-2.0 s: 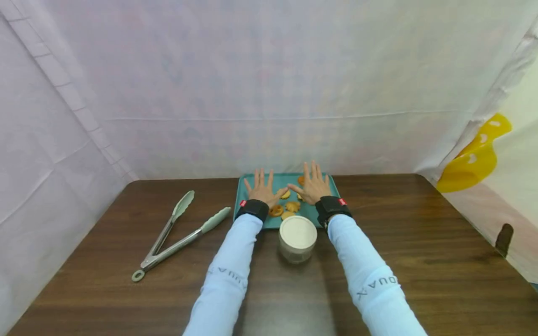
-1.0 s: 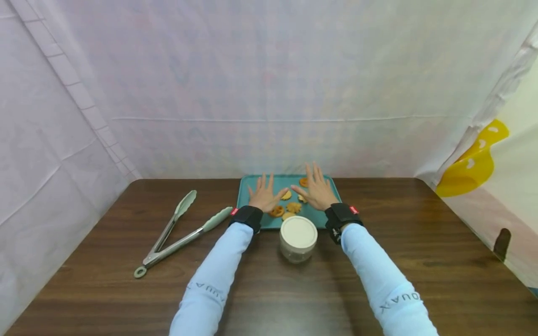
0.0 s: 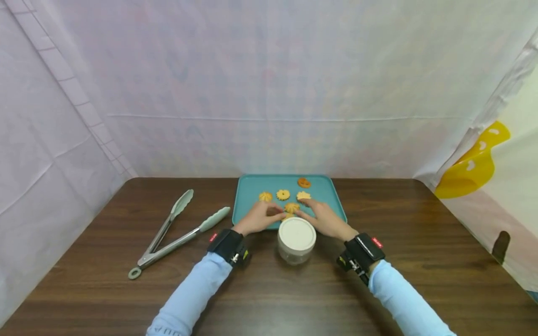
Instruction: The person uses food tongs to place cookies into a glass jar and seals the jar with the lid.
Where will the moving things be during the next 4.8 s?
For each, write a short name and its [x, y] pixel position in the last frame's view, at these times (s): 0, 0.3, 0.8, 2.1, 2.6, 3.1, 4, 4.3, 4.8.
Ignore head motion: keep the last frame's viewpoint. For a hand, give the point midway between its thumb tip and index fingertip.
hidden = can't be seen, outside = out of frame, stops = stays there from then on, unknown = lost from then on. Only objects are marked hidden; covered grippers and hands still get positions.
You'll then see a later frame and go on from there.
clear glass jar: [296, 254] [296, 254] [294, 254] [290, 247] [290, 246] [288, 249] [286, 245] stops
white round jar lid: [297, 234] [297, 234] [295, 233] [294, 227] [292, 225] [293, 230] [301, 230] [306, 229] [312, 233]
left hand: [284, 212] [286, 217] [290, 236] [295, 235] [292, 231] [292, 236] [290, 240] [289, 242] [288, 245]
right hand: [295, 205] [296, 209] [289, 226] [286, 226] [283, 223] [283, 231] [292, 227] [296, 227] [302, 231]

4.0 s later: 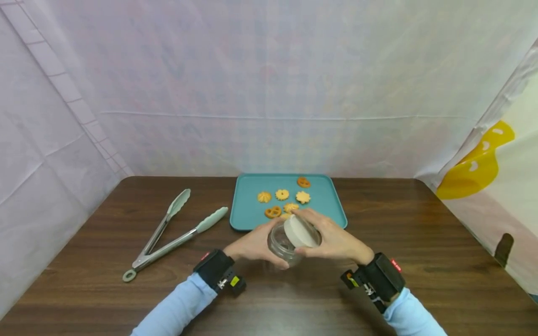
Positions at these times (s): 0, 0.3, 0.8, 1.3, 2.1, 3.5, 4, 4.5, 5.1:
white round jar lid: [301, 232] [305, 231] [312, 236] [328, 246] [348, 248] [354, 250] stops
left hand: [289, 242] [289, 244] [287, 247] [285, 250] [284, 253] [282, 251] [284, 251] [245, 233] [180, 223]
right hand: [291, 229] [295, 229] [302, 233] [318, 245] [340, 247] [303, 245] [288, 251] stops

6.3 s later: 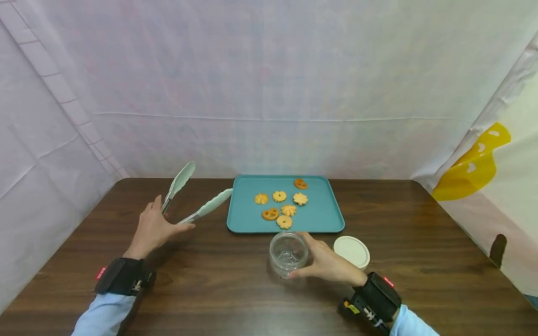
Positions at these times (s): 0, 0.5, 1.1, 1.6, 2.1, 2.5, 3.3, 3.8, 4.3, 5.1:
steel tongs with pale green tips: [176, 214] [200, 209] [220, 208] [222, 202] [226, 203] [227, 203] [227, 202] [227, 204] [224, 208] [236, 234]
golden swirl cookie: [261, 199] [261, 199] [261, 199] [261, 199] [261, 199] [261, 199] [259, 195] [262, 193] [270, 196] [287, 232]
left hand: [177, 211] [202, 212] [219, 209] [222, 204] [226, 205] [227, 205] [226, 206] [225, 206] [223, 211] [234, 235]

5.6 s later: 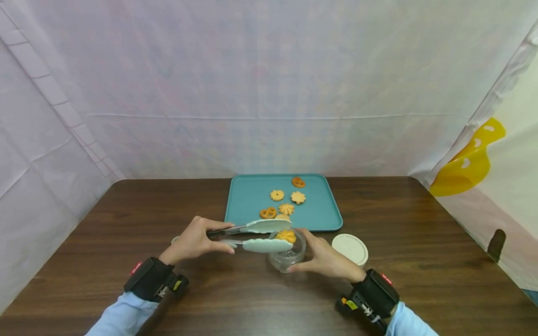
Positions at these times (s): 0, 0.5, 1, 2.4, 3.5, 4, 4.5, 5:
steel tongs with pale green tips: [235, 236] [234, 237] [234, 238] [225, 212] [231, 212] [231, 212] [230, 213] [227, 210]
golden swirl cookie: [287, 237] [286, 239] [287, 254] stops
pretzel-shaped cookie: [268, 213] [268, 213] [268, 213] [268, 213] [268, 213] [269, 207] [268, 205] [268, 200]
left hand: [232, 238] [233, 239] [233, 239] [226, 213] [229, 214] [230, 214] [230, 213] [226, 212]

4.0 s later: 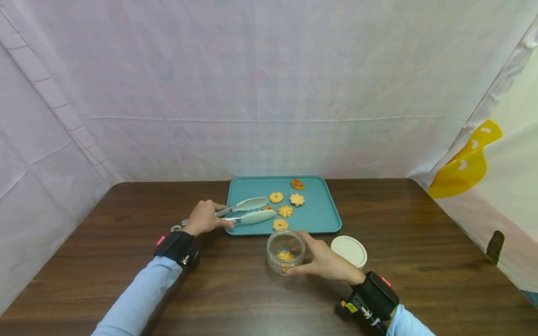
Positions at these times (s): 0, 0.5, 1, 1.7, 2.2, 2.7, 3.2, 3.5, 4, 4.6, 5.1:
steel tongs with pale green tips: [230, 215] [229, 215] [225, 213] [222, 214] [228, 222] [237, 231] [244, 236] [245, 237] [245, 238] [243, 236] [237, 218]
pretzel-shaped cookie: [267, 209] [267, 207] [266, 202] [271, 204] [280, 218] [288, 232] [295, 240] [293, 241] [284, 256] stops
left hand: [229, 216] [229, 216] [225, 214] [222, 217] [225, 224] [233, 233] [240, 237] [241, 238] [241, 238] [240, 236] [236, 219]

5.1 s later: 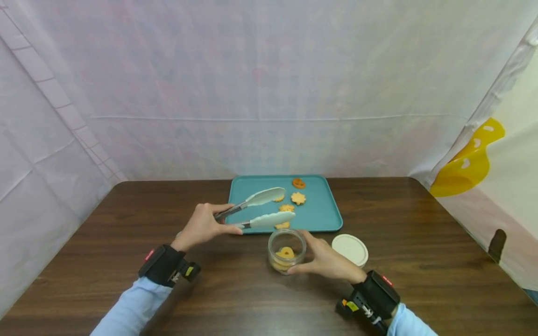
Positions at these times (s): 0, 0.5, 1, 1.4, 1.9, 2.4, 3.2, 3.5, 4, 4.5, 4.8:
flower-shaped ring cookie: [282, 225] [282, 225] [282, 225] [282, 225] [277, 220] [276, 214] [273, 212] [273, 211] [271, 209] [275, 214] [278, 213]

